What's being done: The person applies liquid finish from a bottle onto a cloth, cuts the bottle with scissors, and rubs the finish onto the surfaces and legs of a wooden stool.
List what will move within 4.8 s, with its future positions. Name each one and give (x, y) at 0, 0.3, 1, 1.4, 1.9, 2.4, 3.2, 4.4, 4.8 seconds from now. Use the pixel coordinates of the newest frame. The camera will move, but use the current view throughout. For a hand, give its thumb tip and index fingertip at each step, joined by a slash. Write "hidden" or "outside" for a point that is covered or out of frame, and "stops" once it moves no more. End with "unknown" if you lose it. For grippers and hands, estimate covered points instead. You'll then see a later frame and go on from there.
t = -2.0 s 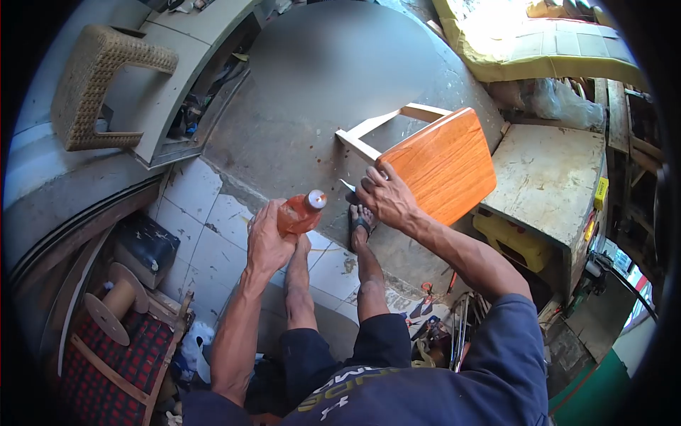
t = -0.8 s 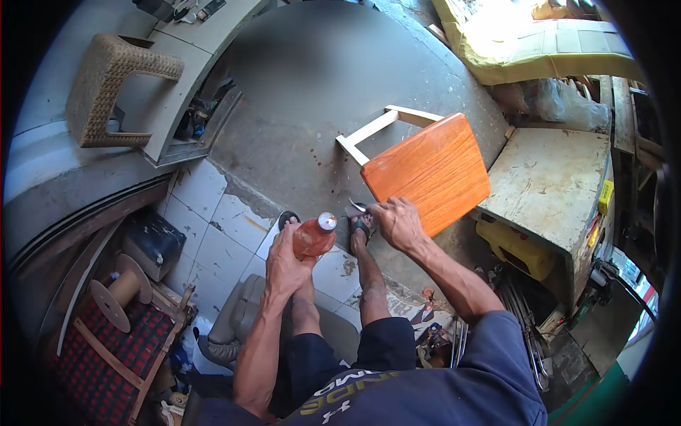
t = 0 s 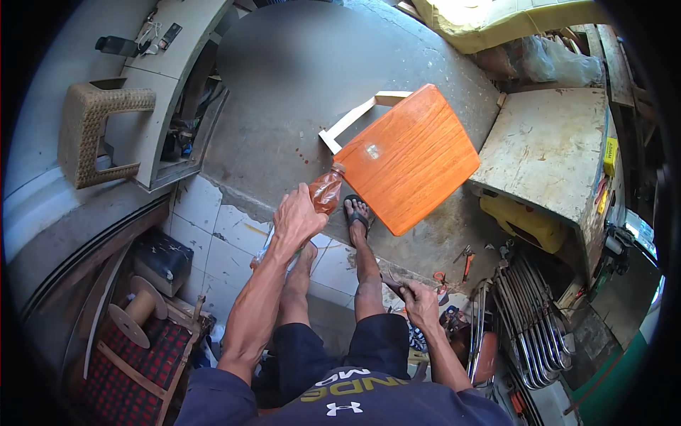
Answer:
plastic bottle of orange-brown finish: (317, 200) (319, 201) (295, 224) (290, 235) (283, 240) (284, 239) (292, 243) (309, 250) (329, 262)
folded dark brown cloth: (396, 286) (399, 282) (325, 193) (318, 191) (323, 197) (349, 186) (392, 239) (363, 171) (338, 244)
left hand: (320, 216)/(304, 197) (318, 215)/(302, 198) (300, 243)/(284, 222) (300, 250)/(280, 225) (293, 254)/(270, 227) (294, 251)/(272, 226) (301, 255)/(278, 231) (325, 266)/(304, 230) (344, 276)/(322, 244)
right hand: (403, 289)/(402, 282) (408, 290)/(407, 282) (342, 189)/(332, 181) (342, 196)/(331, 187) (326, 199)/(328, 193) (357, 216)/(364, 211) (408, 242)/(397, 237) (390, 176)/(380, 171) (347, 249)/(338, 242)

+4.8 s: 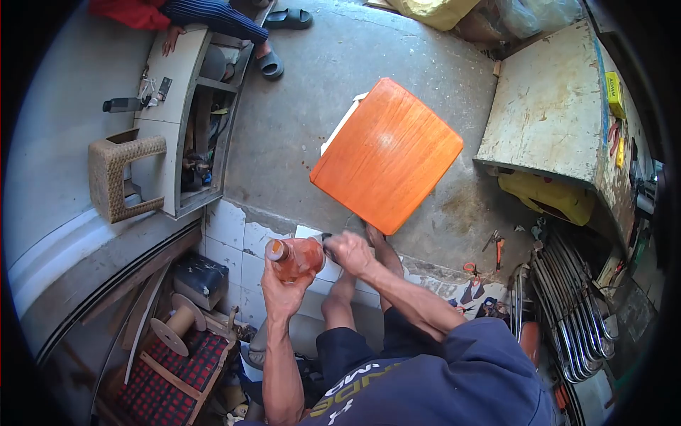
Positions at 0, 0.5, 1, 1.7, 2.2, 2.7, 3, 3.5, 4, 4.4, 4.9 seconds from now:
plastic bottle of orange-brown finish: (297, 259) (302, 303) (354, 309) (414, 223) (415, 224) (412, 228) (400, 229) (377, 259) (372, 255) (376, 251) (381, 254)
folded dark brown cloth: (328, 244) (358, 238) (371, 269) (447, 192) (430, 201) (425, 205) (437, 194) (385, 241) (310, 187) (393, 231) (392, 229)
left hand: (313, 270)/(289, 243) (317, 312)/(291, 294) (369, 318)/(347, 303) (415, 236)/(405, 221) (413, 235)/(409, 220) (413, 240)/(405, 225) (406, 238)/(393, 225) (386, 265)/(369, 252) (382, 260)/(363, 253) (384, 259)/(368, 249) (390, 260)/(374, 250)
right hand: (337, 247)/(327, 242) (369, 250)/(359, 245) (381, 264)/(375, 261) (452, 198)/(447, 186) (435, 203)/(427, 199) (430, 206)/(422, 203) (444, 197)/(435, 190) (393, 235)/(392, 238) (304, 185)/(305, 183) (387, 228)/(391, 227) (402, 230)/(405, 227)

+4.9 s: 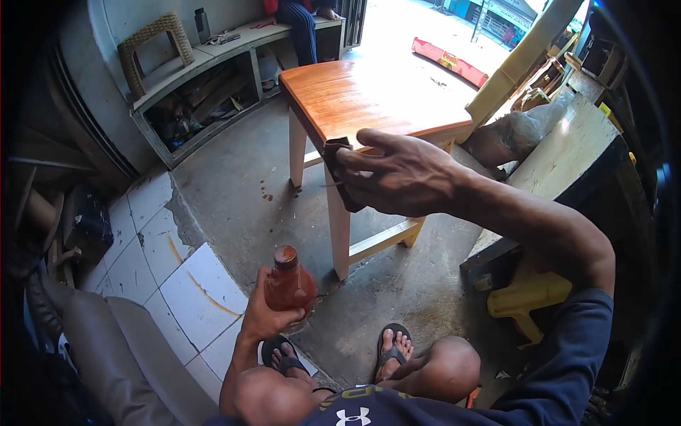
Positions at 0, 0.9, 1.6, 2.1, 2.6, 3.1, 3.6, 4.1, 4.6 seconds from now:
plastic bottle of orange-brown finish: (289, 291) (291, 283) (313, 279) (342, 233) (243, 212) (265, 250) (294, 263) (294, 280) (321, 285)
folded dark brown cloth: (343, 173) (354, 149) (430, 151) (409, 165) (403, 166) (379, 198) (408, 141) (372, 192) (405, 216)
wooden stool with orange seat: (367, 138) (367, 138) (367, 138) (360, 147) (308, 149) stops
left hand: (302, 312)/(282, 277) (302, 304)/(284, 265) (324, 302)/(302, 253) (351, 252)/(342, 209) (248, 226)/(228, 174) (272, 267)/(256, 216) (304, 287)/(286, 225) (305, 301)/(291, 246) (328, 306)/(318, 266)
right hand: (360, 187)/(369, 180) (385, 174)/(381, 175) (436, 170)/(440, 152) (417, 158)/(416, 155) (405, 170)/(403, 164) (392, 215)/(395, 204) (407, 166)/(418, 144) (389, 214)/(393, 196) (405, 236)/(407, 218)

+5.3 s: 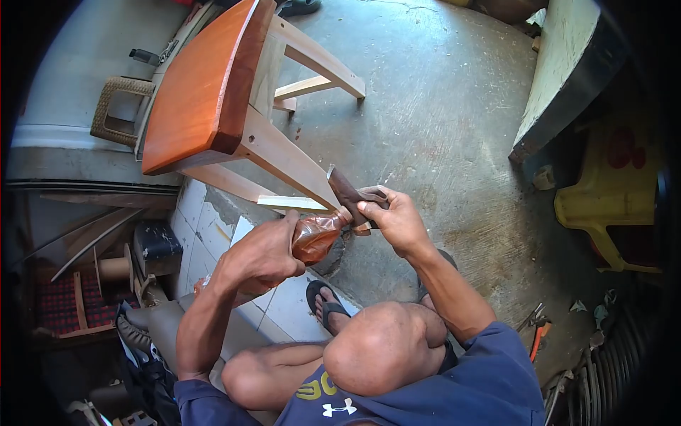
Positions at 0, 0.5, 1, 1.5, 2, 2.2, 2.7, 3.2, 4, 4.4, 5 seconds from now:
plastic bottle of orange-brown finish: (298, 245) (303, 247) (299, 252) (278, 231) (304, 228) (307, 225) (306, 224) (305, 221) (308, 219) (309, 213) (314, 212)
folded dark brown cloth: (352, 198) (358, 203) (354, 206) (297, 86) (209, 83) (219, 104) (247, 27) (253, 12) (228, 122) (120, 135) (214, 84)
left hand: (297, 268)/(293, 230) (304, 267)/(297, 232) (305, 273)/(300, 237) (288, 255)/(281, 204) (312, 247)/(308, 214) (314, 240)/(310, 207) (312, 243)/(311, 210) (312, 240)/(310, 206) (316, 237)/(314, 208) (313, 238)/(311, 202) (317, 238)/(312, 200)
right hand: (360, 204)/(352, 196) (364, 208)/(358, 201) (360, 210)/(353, 205) (309, 91)/(299, 81) (249, 99)/(226, 77) (259, 112)/(235, 95) (270, 44)/(262, 29) (276, 26)/(267, 14) (256, 128)/(235, 117) (125, 104)/(118, 113) (212, 61)/(205, 72)

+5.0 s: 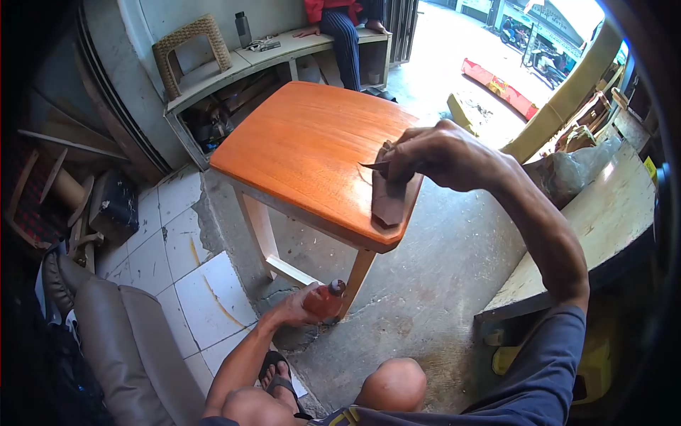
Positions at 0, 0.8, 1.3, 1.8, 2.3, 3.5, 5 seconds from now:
plastic bottle of orange-brown finish: (323, 302) (293, 291) (291, 276) (211, 215) (181, 308) (365, 376) (390, 341)
folded dark brown cloth: (389, 190) (459, 223) (479, 233) (452, 163) (493, 338) (414, 347) (423, 289)
wooden stool with orange seat: (317, 183) (321, 180) (388, 200) (344, 237) stops
left hand: (318, 325)/(326, 291) (300, 302)/(296, 273) (294, 261)/(303, 227) (235, 269)/(238, 231) (178, 329)/(176, 274) (375, 390)/(364, 356) (390, 359)/(390, 311)
right hand: (403, 170)/(393, 174) (396, 154)/(394, 145) (467, 219)/(469, 213) (476, 176)/(467, 157) (488, 347)/(506, 323) (417, 355)/(414, 347) (426, 297)/(427, 287)

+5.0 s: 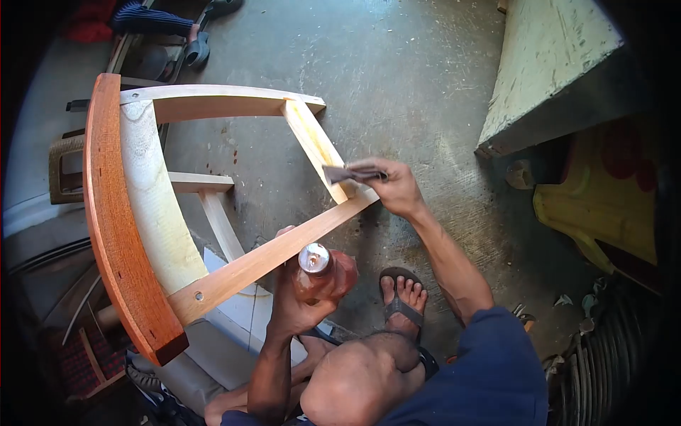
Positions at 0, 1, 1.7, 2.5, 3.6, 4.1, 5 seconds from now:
plastic bottle of orange-brown finish: (322, 277) (307, 300) (340, 305) (340, 311) (348, 313) (320, 288) (321, 291)
folded dark brown cloth: (345, 174) (295, 142) (368, 236) (367, 232) (371, 244) (326, 192) (322, 172)
left hand: (334, 300)/(304, 237) (318, 321)/(287, 260) (347, 321)/(332, 289) (363, 306)/(340, 277) (364, 305)/(344, 290) (334, 302)/(298, 258) (336, 300)/(309, 258)
right hand: (359, 179)/(347, 168) (314, 152)/(300, 142) (379, 242)/(374, 224) (376, 235)/(365, 220) (380, 249)/(372, 242) (345, 211)/(335, 196) (343, 183)/(325, 168)

